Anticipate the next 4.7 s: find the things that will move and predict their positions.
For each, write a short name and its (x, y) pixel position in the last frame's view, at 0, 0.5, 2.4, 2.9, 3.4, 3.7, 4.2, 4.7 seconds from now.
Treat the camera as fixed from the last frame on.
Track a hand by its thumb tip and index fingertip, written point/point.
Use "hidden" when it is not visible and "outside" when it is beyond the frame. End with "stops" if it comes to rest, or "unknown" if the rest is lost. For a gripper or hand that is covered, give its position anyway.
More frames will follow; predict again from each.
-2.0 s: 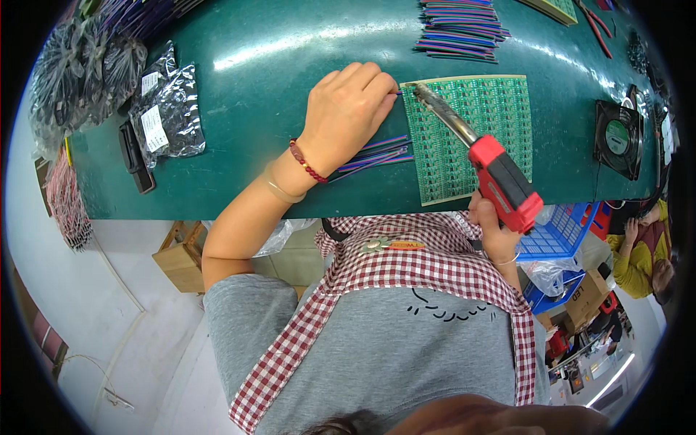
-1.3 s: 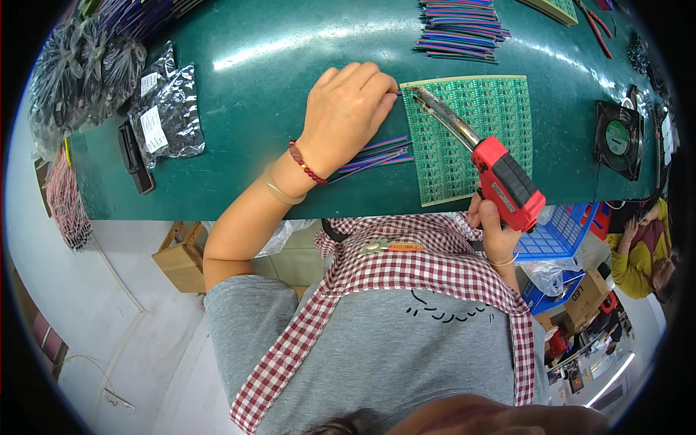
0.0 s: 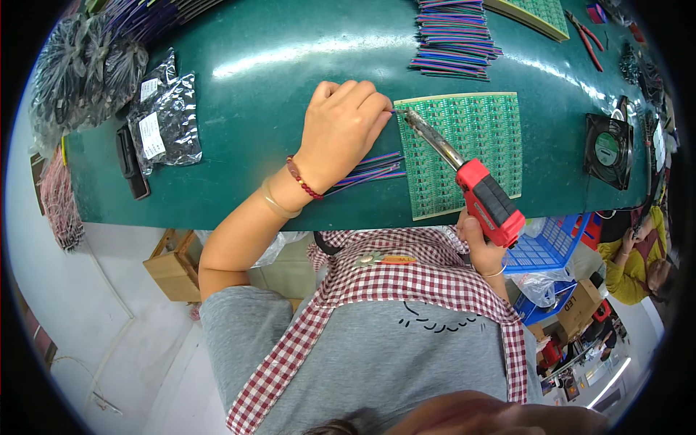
red and black soldering gun: (480, 192) (477, 194) (490, 196) (511, 199) (512, 198) (496, 196) (496, 196) (488, 197)
right hand: (460, 218)/(463, 211) (456, 222)/(459, 214) (469, 224)/(468, 215) (486, 224)/(491, 196) (492, 225)/(493, 196) (477, 222)/(478, 197) (476, 223)/(477, 199) (472, 225)/(472, 211)

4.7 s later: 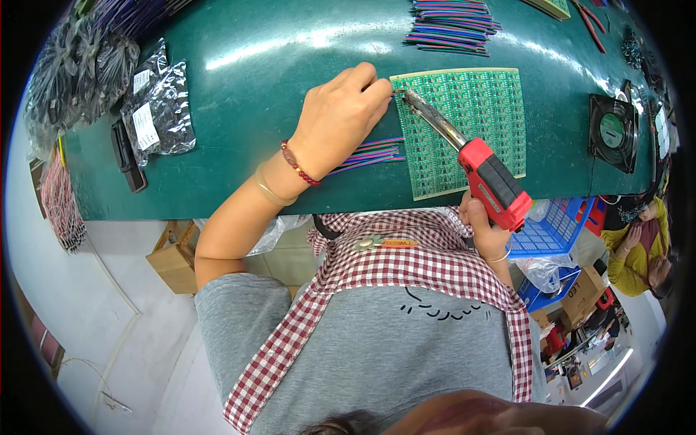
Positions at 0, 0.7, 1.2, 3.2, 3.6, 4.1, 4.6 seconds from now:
red and black soldering gun: (483, 172) (487, 174) (491, 178) (493, 176) (501, 179) (515, 179) (503, 181)
left hand: (384, 98)/(381, 94) (384, 97)/(379, 95) (384, 98)/(379, 94) (384, 100)/(380, 95) (379, 106)/(379, 95) (373, 114)/(372, 107) (373, 104)/(378, 99)
right hand: (467, 201)/(467, 186) (469, 201)/(467, 201) (469, 205)/(473, 184) (473, 205)/(476, 178) (480, 206)/(484, 177) (491, 206)/(491, 176) (483, 209)/(483, 180)

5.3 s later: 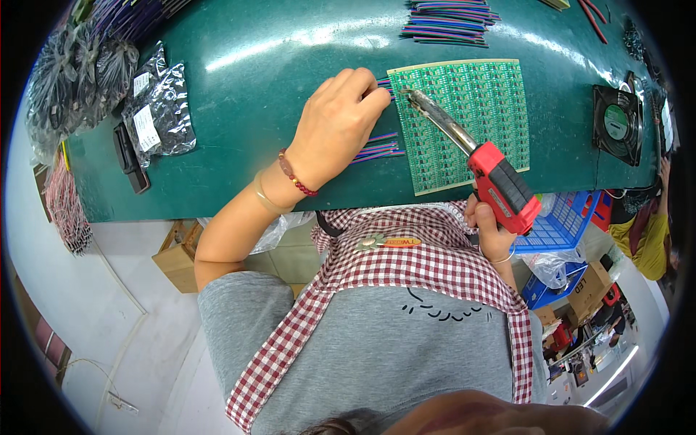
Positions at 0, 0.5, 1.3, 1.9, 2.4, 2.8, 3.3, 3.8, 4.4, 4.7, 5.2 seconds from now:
red and black soldering gun: (494, 175) (497, 178) (493, 181) (491, 181) (496, 182) (493, 183) (495, 184) (488, 181) (578, 195) (634, 239) (652, 202)
short multicolored ribbon wire: (393, 94) (392, 95) (392, 95) (391, 96) (392, 97) (392, 97) (392, 98) (391, 98) (393, 97) (381, 101) (349, 111)
left hand: (376, 108)/(378, 103) (376, 107)/(377, 102) (377, 104)/(381, 100) (377, 104)/(379, 101) (377, 104)/(381, 102) (377, 104)/(381, 102) (378, 104)/(381, 102) (377, 105)/(379, 102) (381, 103)/(384, 101) (365, 109)/(372, 102) (546, 420)/(549, 432)
right hand: (473, 206)/(476, 177) (477, 204)/(473, 200) (466, 209)/(469, 203) (468, 211)/(469, 200) (472, 210)/(470, 201) (468, 211)/(466, 201) (469, 214)/(475, 190) (466, 212)/(466, 198) (560, 224)/(549, 186) (623, 246)/(623, 213) (643, 194)/(642, 186)

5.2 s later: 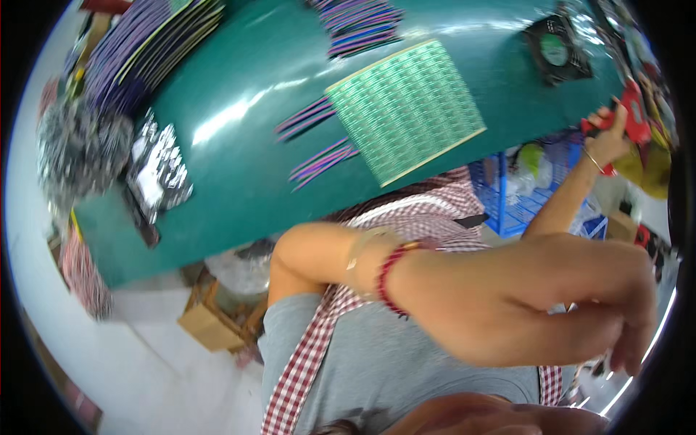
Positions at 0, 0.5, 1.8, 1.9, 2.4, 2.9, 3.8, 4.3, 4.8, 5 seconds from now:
red and black soldering gun: (631, 111) (630, 109) (645, 146) (632, 143) (489, 136) (454, 149) (455, 159) (462, 157) (459, 163) (454, 163)
left hand: (592, 350)/(603, 364) (563, 409)/(590, 399) (400, 154)/(394, 151) (337, 140)/(331, 135) (335, 120)/(332, 114) (337, 120)/(334, 118) stops
right hand: (620, 108)/(616, 102) (619, 101)/(612, 94) (633, 136)/(624, 122) (621, 147)/(609, 126) (491, 166)/(473, 143) (444, 183)/(437, 162) (445, 189)/(444, 180) (447, 191)/(447, 164) (444, 195)/(442, 182) (442, 191)/(446, 192)

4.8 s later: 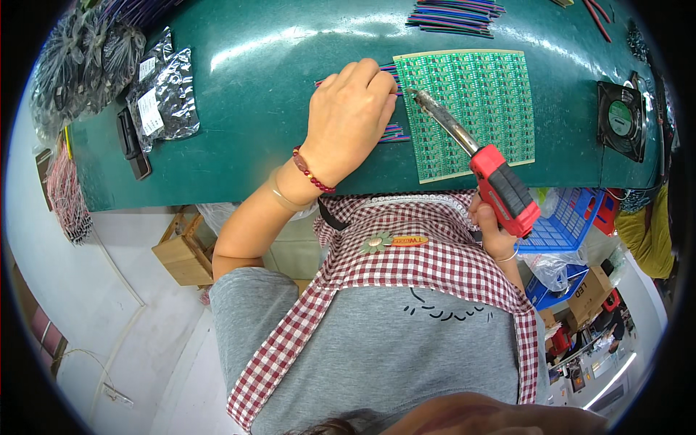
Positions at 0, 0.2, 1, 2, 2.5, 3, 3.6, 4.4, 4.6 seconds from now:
red and black soldering gun: (495, 179) (491, 179) (498, 184) (500, 184) (513, 187) (508, 188) (493, 188) (493, 191) (507, 196)
left hand: (389, 94)/(387, 91) (389, 95)/(387, 92) (389, 97)/(388, 93) (386, 100)/(385, 97) (384, 118)/(376, 114) (392, 108)/(389, 102) stops
right hand: (470, 205)/(471, 191) (472, 204)/(472, 202) (472, 209)/(473, 196) (476, 212)/(483, 181) (485, 213)/(490, 183) (485, 213)/(488, 183) (468, 215)/(468, 202) (469, 215)/(471, 202) (477, 221)/(477, 207)

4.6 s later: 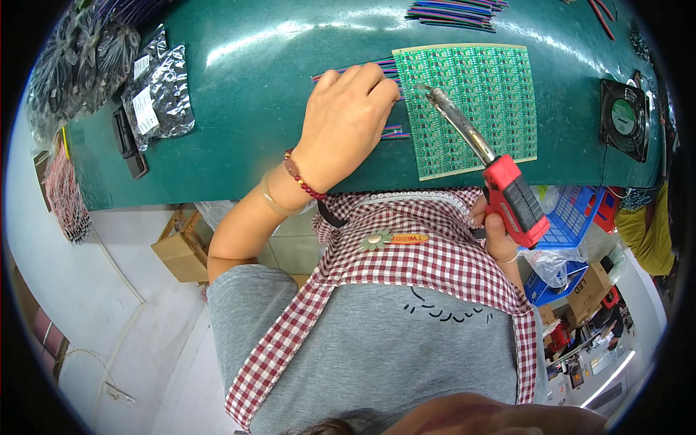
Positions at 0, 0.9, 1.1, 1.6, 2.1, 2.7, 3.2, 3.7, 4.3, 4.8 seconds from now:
short multicolored ribbon wire: (401, 99) (401, 99) (401, 99) (401, 100) (401, 99) (385, 100) (385, 100) (385, 100) hidden hidden
short multicolored ribbon wire: hidden hidden hidden hidden hidden hidden hidden (402, 129) (403, 109) (402, 107)
left hand: (385, 102)/(390, 96) (388, 101)/(390, 96) (388, 101)/(390, 96) (388, 102)/(390, 98) (389, 102)/(390, 99) (378, 127)/(378, 123) (377, 132)/(375, 127) (389, 133)/(386, 131) (393, 109)/(393, 105) (393, 109)/(392, 106)
right hand: (476, 214)/(476, 200) (471, 208)/(473, 196) (474, 212)/(475, 198) (477, 214)/(478, 201) (473, 214)/(476, 200) (485, 212)/(484, 195) (487, 214)/(484, 196) (490, 217)/(495, 183) (482, 216)/(480, 191) (475, 214)/(475, 193)

